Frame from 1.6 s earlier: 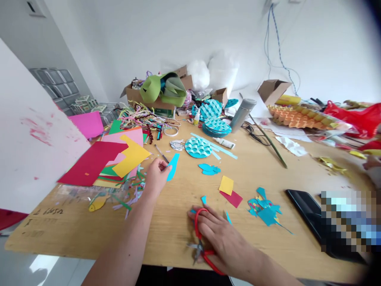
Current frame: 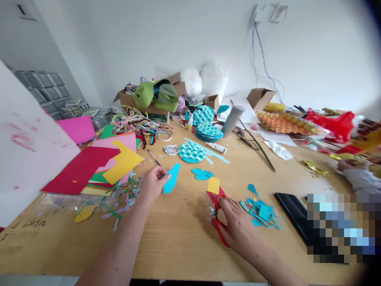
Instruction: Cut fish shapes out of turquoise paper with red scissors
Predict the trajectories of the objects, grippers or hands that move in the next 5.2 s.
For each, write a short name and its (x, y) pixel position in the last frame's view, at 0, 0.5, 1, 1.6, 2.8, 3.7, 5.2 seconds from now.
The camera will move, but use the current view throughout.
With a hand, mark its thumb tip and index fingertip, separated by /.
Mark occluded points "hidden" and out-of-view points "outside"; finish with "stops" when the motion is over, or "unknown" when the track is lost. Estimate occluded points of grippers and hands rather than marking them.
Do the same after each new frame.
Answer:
red-handled scissors: (217, 217) (193, 176) (194, 180) (200, 176) (191, 183) (189, 185) hidden
turquoise paper piece: (172, 178) (180, 184) (175, 175) (184, 181) (167, 169) (164, 167) (163, 167)
left hand: (171, 175)/(165, 174) (179, 184)/(176, 178) (177, 179)/(175, 176) (180, 193)/(179, 189) (173, 172)/(169, 177) stops
right hand: (211, 214)/(213, 211) (180, 172)/(188, 173) (182, 175)/(189, 175) (189, 170)/(195, 172) (178, 179)/(186, 178) (180, 177)/(182, 182) unknown

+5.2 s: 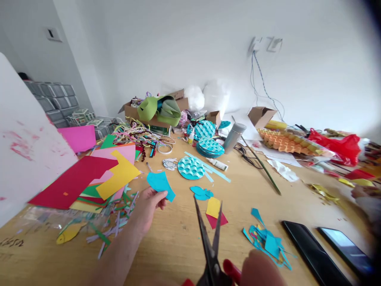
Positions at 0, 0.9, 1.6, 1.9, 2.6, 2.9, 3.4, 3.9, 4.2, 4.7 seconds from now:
red-handled scissors: hidden (189, 200) (178, 214) stops
left hand: (169, 191)/(164, 195) (167, 189)/(165, 193) (169, 190)/(167, 193) (170, 191)/(169, 196) (171, 191)/(168, 196) (171, 191)/(169, 198) (171, 192)/(169, 198) stops

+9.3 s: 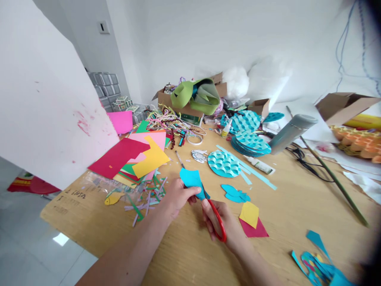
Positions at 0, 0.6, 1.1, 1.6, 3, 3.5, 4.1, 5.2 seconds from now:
turquoise paper piece: (192, 180) (193, 181) (193, 180) (194, 182) (196, 185) (196, 185) (196, 186) (198, 192)
right hand: (200, 197)/(205, 220) (200, 197)/(204, 221) (198, 198)/(205, 220) (198, 198)/(203, 221) (198, 198)/(204, 219) (197, 201)/(206, 220) (200, 199)/(205, 220) (209, 193)/(205, 221)

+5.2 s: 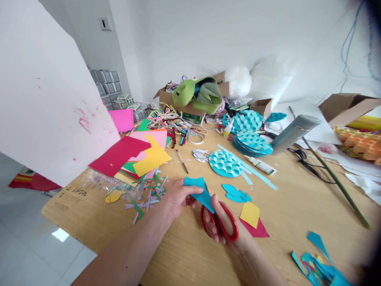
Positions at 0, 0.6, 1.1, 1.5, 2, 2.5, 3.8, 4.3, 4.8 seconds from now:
right hand: (211, 192)/(206, 221) (215, 192)/(207, 222) (208, 199)/(205, 221) (207, 199)/(206, 222) (207, 199)/(206, 222) (208, 197)/(207, 223) (209, 197)/(208, 224) (208, 198)/(210, 225) (201, 204)/(209, 224)

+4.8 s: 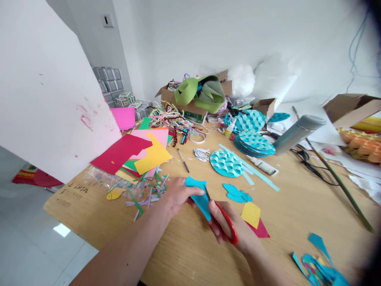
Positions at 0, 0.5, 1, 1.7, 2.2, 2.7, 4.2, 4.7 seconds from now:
turquoise paper piece: (198, 195) (198, 195) (199, 195) (199, 195) (203, 189) (202, 180) (209, 179) (208, 180)
left hand: (206, 192)/(200, 193) (205, 193)/(200, 193) (206, 193)/(199, 194) (207, 193)/(200, 194) (212, 197)/(207, 196) (207, 190)/(202, 191) stops
right hand: (202, 203)/(209, 223) (202, 205)/(213, 224) (201, 206)/(211, 226) (202, 205)/(212, 224) (205, 201)/(214, 220) (204, 199)/(214, 218) (213, 193)/(209, 219) (210, 196)/(206, 219)

